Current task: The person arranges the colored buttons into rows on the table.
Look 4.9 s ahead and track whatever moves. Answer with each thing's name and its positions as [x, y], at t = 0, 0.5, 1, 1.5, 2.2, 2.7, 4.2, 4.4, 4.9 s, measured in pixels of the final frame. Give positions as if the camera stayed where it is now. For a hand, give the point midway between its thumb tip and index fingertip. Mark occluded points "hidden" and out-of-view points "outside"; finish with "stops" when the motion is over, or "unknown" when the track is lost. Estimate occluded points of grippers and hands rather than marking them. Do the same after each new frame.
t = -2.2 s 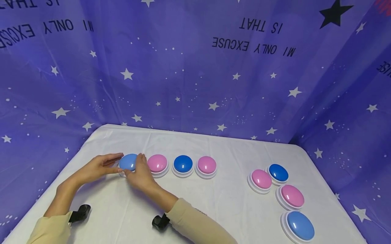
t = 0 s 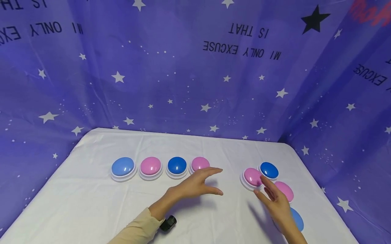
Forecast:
light blue button: [296, 220] [296, 220] [296, 220] [296, 220] [289, 219] [290, 218] [234, 186] [226, 186] [211, 186]
left hand: [222, 182] [245, 197] [268, 210] [277, 215] [285, 221] [285, 222] [232, 189] [222, 188] [207, 189]
right hand: [258, 184] [282, 196] [299, 215] [295, 221] [293, 222] [294, 222] [239, 188] [229, 187] [213, 187]

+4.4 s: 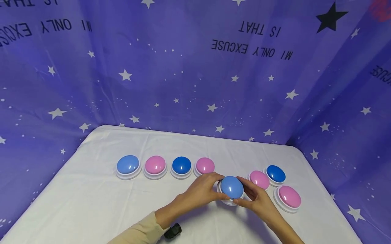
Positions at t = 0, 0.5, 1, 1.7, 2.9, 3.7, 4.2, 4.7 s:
light blue button: [232, 188] [216, 187] [209, 189] stops
left hand: [228, 191] [212, 190] [206, 192] [204, 193] [255, 182] stops
right hand: [234, 190] [218, 189] [211, 191] [210, 192] [271, 186] [264, 184] stops

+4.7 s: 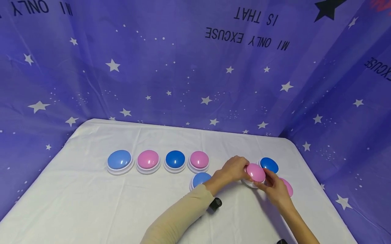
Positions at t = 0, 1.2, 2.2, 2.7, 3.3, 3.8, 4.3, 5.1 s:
pink button: [255, 174] [242, 165] [200, 167] [184, 171] [174, 178] [173, 183] stops
left hand: [250, 176] [239, 169] [196, 170] [178, 175] [168, 183] [167, 187] [167, 188] [178, 177]
right hand: [259, 177] [246, 168] [203, 168] [186, 172] [175, 179] [174, 185] [172, 184] [182, 175]

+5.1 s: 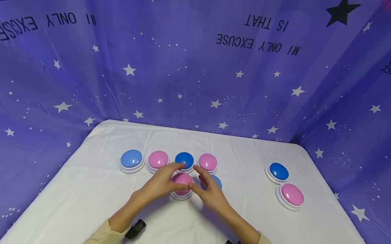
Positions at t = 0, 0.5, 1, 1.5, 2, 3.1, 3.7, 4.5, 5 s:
pink button: [291, 195] [291, 195] [291, 195] [291, 195] [290, 193] [289, 191] [271, 180] [224, 170] [192, 168]
left hand: [186, 177] [229, 179] [268, 188] [284, 195] [286, 198] [285, 195] [267, 183] [219, 173] [187, 171]
right hand: [190, 175] [240, 173] [292, 187] [307, 198] [303, 200] [297, 195] [277, 183] [228, 171] [196, 169]

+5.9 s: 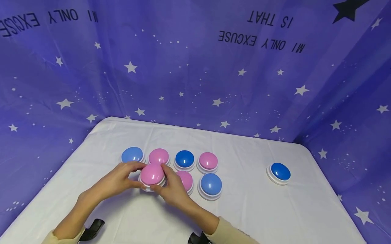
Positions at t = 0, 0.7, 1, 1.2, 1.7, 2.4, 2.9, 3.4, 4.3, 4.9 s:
left hand: [147, 179] [146, 185] [144, 184] [143, 183] [147, 175] [199, 164] [230, 166] [259, 170] [270, 173] [274, 175]
right hand: [155, 175] [151, 182] [151, 183] [152, 182] [157, 174] [218, 164] [257, 170] [288, 176] [291, 178] [287, 177]

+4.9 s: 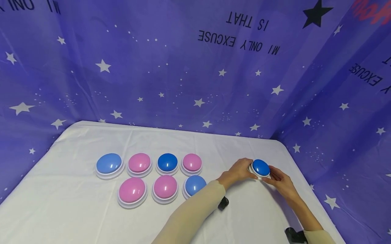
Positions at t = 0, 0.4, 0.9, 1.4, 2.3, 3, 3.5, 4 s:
dark blue button: [260, 168] [260, 168] [262, 168] [266, 169] [257, 174] [230, 173] [209, 171] [184, 168]
left hand: [256, 172] [256, 170] [258, 171] [263, 171] [253, 176] [225, 174] [205, 171] [180, 170]
right hand: [267, 172] [265, 171] [267, 171] [273, 172] [262, 177] [234, 174] [213, 171] [190, 168]

